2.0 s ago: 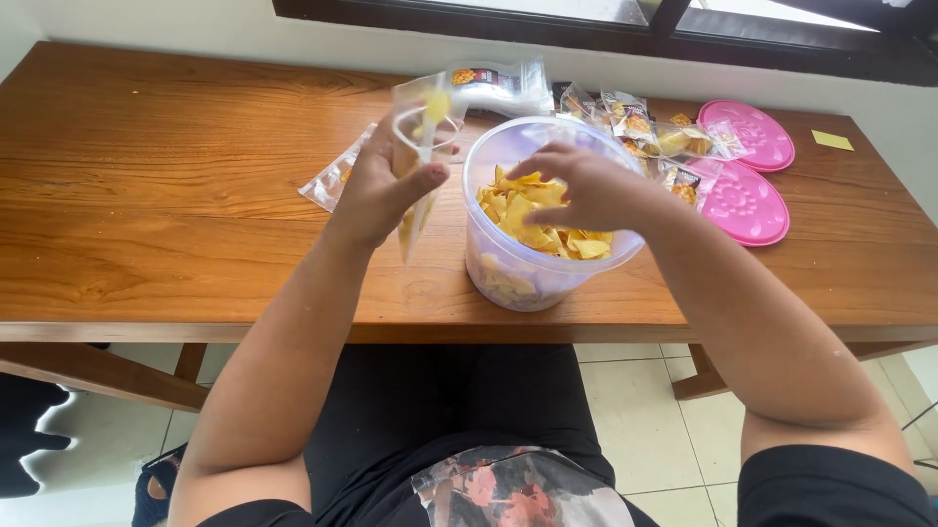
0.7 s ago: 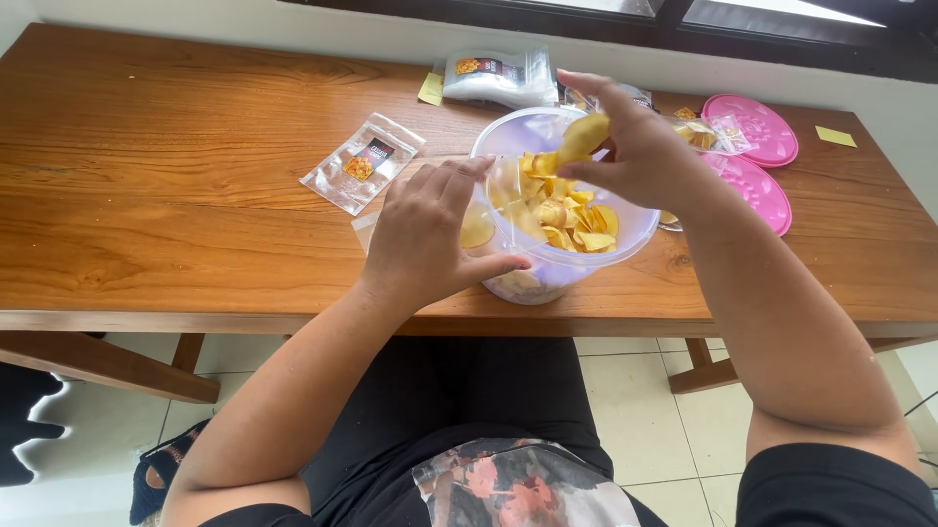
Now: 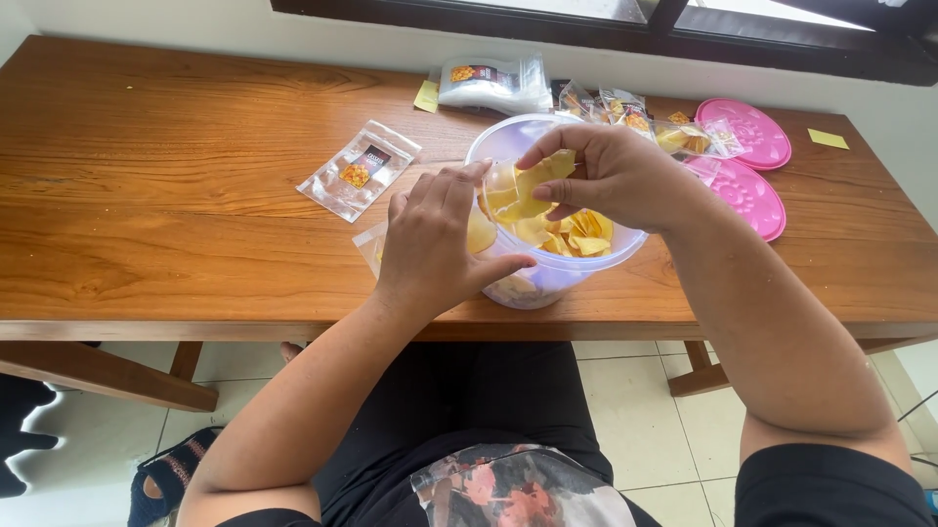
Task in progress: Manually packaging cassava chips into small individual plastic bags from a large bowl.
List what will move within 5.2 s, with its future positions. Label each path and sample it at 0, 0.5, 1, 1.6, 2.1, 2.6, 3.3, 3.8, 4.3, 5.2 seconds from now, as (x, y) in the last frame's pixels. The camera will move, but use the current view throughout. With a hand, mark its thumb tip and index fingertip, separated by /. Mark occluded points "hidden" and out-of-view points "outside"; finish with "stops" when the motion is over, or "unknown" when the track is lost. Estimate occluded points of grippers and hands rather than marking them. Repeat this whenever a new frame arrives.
clear cassava chips zip bag: (462, 227) (457, 230) (465, 227) (393, 270) (409, 284) (417, 190) (431, 70) (463, 83) (458, 88) (457, 81)
yellow cassava chip: (539, 181) (509, 205) (491, 213) hidden hidden hidden hidden hidden hidden hidden
yellow cassava chip: hidden hidden hidden hidden hidden hidden (544, 54) (535, 40) (513, 72) (481, 74)
left hand: (531, 256)/(487, 167) (531, 253)/(482, 169) (531, 258)/(486, 163) (430, 261)/(410, 174) (445, 271)/(416, 197) (465, 211)/(435, 109) (481, 116)/(458, 21) (514, 122)/(483, 26) (508, 126)/(484, 31) (506, 122)/(484, 24)
right hand: (533, 199)/(523, 172) (521, 203)/(513, 189) (514, 203)/(513, 202) (543, 181)/(530, 160) (526, 194)/(510, 163) (505, 159)/(486, 150) (556, 68)/(565, 41) (549, 49)/(561, 42) (529, 82)/(546, 67) (523, 64)/(509, 57)

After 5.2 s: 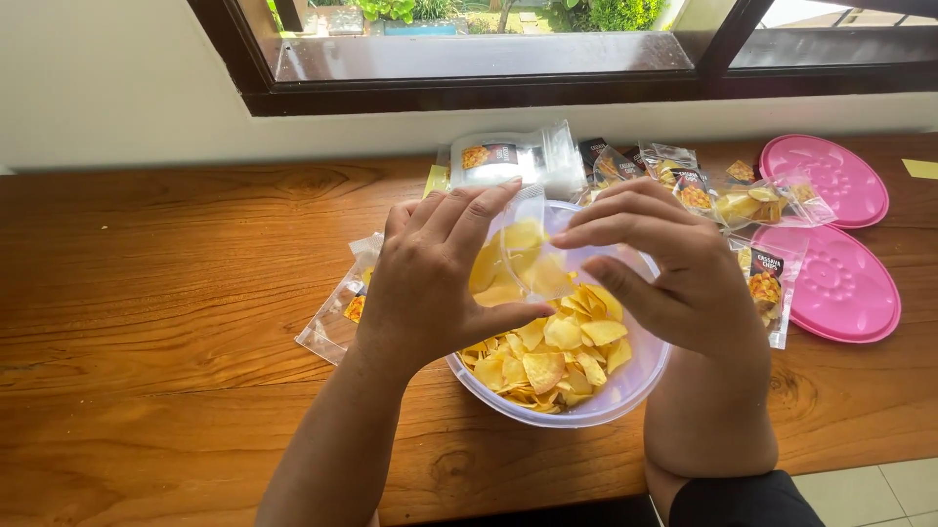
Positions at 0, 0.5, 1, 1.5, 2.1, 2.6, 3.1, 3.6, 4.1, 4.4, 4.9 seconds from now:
clear cassava chips zip bag: (484, 263) (487, 265) (487, 271) (492, 276) (286, 276) (340, 276) (532, 285) (523, 282) (531, 277) (531, 283) (545, 307)
left hand: (557, 313)/(514, 185) (566, 307)/(519, 186) (569, 298)/(526, 187) (571, 308)/(534, 192) (439, 315)/(182, 196) (396, 374)/(291, 149) (515, 240)/(489, 223) (511, 239)/(528, 232) (503, 241)/(532, 228) (504, 250)/(530, 239) (531, 266)/(539, 266)
right hand: (581, 263)/(559, 246) (579, 285)/(562, 240) (550, 318)/(516, 248) (541, 325)/(514, 285) (598, 310)/(598, 220) (503, 405)/(516, 264) (570, 263)/(555, 219) (571, 247)/(568, 246) (575, 245)/(590, 248) (565, 249)/(575, 250) (548, 270)/(559, 272)

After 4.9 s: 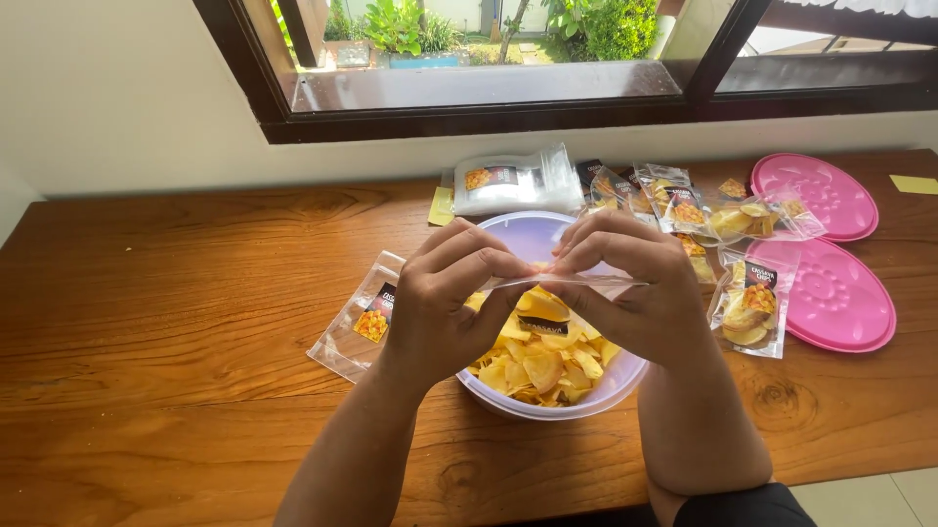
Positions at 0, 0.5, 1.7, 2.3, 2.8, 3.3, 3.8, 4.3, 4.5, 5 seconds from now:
clear cassava chips zip bag: (539, 307) (528, 298) (522, 274) (691, 143) (661, 231) (671, 236) stops
clear cassava chips zip bag: (366, 319) (366, 319) (366, 319) (366, 319) (366, 319) (352, 329) (409, 236) (739, 179) (875, 165) (931, 214)
left hand: (529, 275)/(536, 275) (511, 264)/(525, 262) (479, 243)/(488, 220) (441, 255)/(427, 205) (440, 264)/(441, 246) (424, 288)/(385, 262) (469, 273)/(351, 173) (486, 281)/(349, 156) (457, 170)/(439, 134) (492, 205)/(490, 177)
right hand: (544, 280)/(555, 281) (538, 269)/(549, 269) (528, 329)/(527, 201) (661, 184)/(721, 115) (666, 230)/(691, 177) (552, 305)/(560, 301) (514, 323)/(530, 205) (704, 212)/(727, 175) outside outside

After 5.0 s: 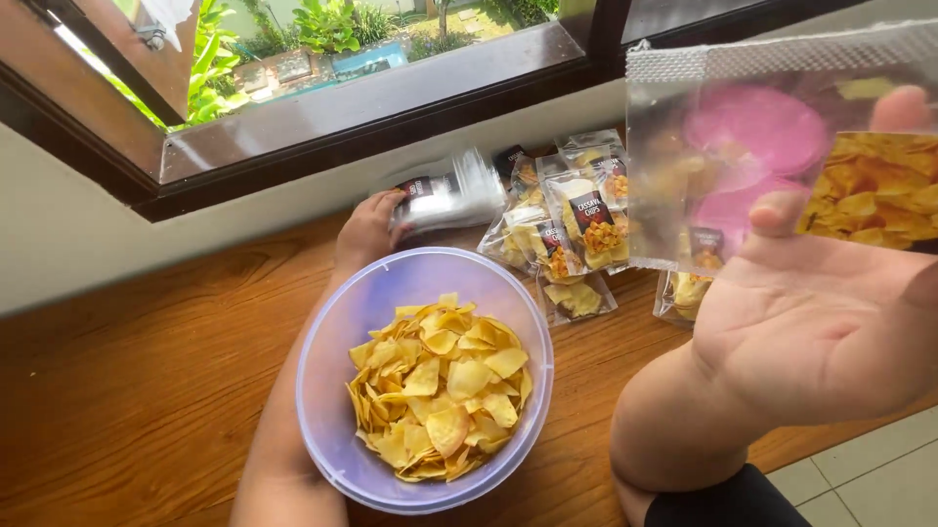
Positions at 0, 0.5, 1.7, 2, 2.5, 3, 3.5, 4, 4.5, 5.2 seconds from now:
clear cassava chips zip bag: (835, 176) (840, 185) hidden hidden hidden hidden outside hidden hidden hidden
bunch of empty labelled bags: (443, 190) (404, 166) (249, 336) (184, 406) stops
left hand: (411, 223)/(403, 193) (343, 182)/(350, 160) (275, 330)/(295, 302) (264, 278)/(233, 284) (380, 361)/(375, 353) (406, 331)/(411, 329) (410, 318)/(400, 329) (416, 339)/(406, 348) (394, 428)/(355, 289) (349, 324)/(302, 306)
right hand: outside outside (445, 317)/(436, 232) (449, 273)/(463, 261) (395, 376)/(381, 329) (419, 329)/(425, 286) (468, 266)/(483, 292) (445, 293)/(376, 295) (401, 345)/(408, 287) (418, 375)/(400, 298)

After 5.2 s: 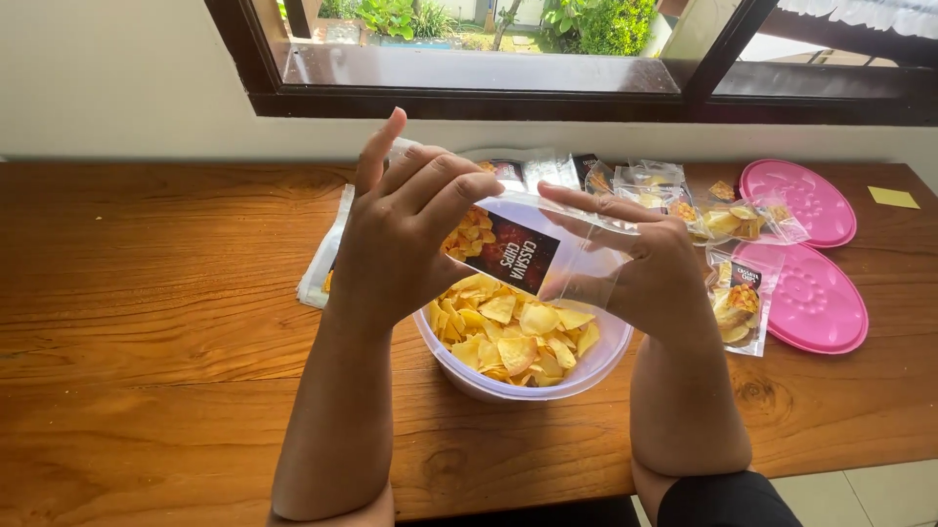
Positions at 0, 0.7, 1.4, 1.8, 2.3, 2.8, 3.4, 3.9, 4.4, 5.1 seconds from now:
clear cassava chips zip bag: (498, 242) (440, 212) (424, 223) (457, 231) (460, 210) (374, 147) (384, 176) (455, 220) (434, 192) (422, 178)
yellow cassava chip: hidden hidden hidden (580, 231) (530, 206) hidden hidden hidden hidden hidden
left hand: (516, 222)/(494, 191) (527, 274)/(471, 155) (513, 294)/(456, 149) (507, 301)/(482, 182) (524, 270)/(480, 159) (417, 173)/(358, 96) (450, 220)/(369, 123) (503, 280)/(473, 177) (500, 256)/(452, 150) (472, 232)/(412, 137)
right hand: (538, 290)/(548, 219) (575, 250)/(575, 230) (557, 286)/(541, 263) (591, 244)/(596, 215) (578, 225)/(579, 172) (498, 311)/(476, 286) (493, 334)/(463, 326) (586, 204)/(620, 177) (542, 237)/(560, 244) (530, 371)/(501, 332)

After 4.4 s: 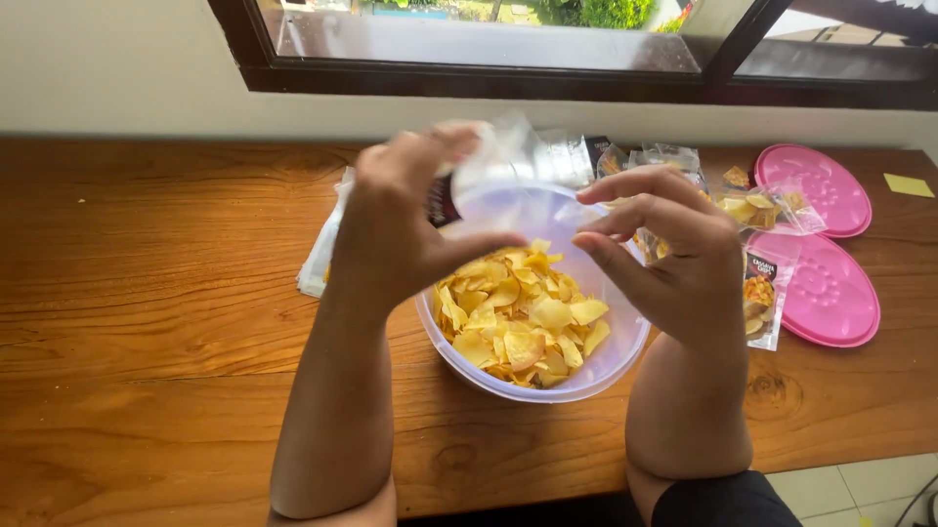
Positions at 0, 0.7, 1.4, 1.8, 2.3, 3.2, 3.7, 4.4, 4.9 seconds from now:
clear cassava chips zip bag: (457, 183) (451, 171) (477, 224) (485, 228) (495, 229) (430, 178) (397, 194) (375, 200) (393, 199)
yellow cassava chip: hidden hidden (589, 221) (550, 238) (545, 240) hidden hidden hidden hidden
left hand: (528, 254)/(477, 136) (507, 232)/(438, 123) (537, 300)/(515, 175) (542, 305)/(525, 179) (547, 301)/(529, 187) (504, 236)/(446, 115) (479, 281)/(397, 119) (454, 290)/(378, 121) (471, 287)/(399, 130)
right hand: (574, 234)/(593, 241) (547, 367)/(515, 326) (612, 224)/(641, 206) (565, 244)/(566, 219) (555, 241)/(561, 236) (542, 268)/(542, 254) (520, 251)/(518, 254) (495, 291)/(507, 257) (484, 301)/(507, 280)

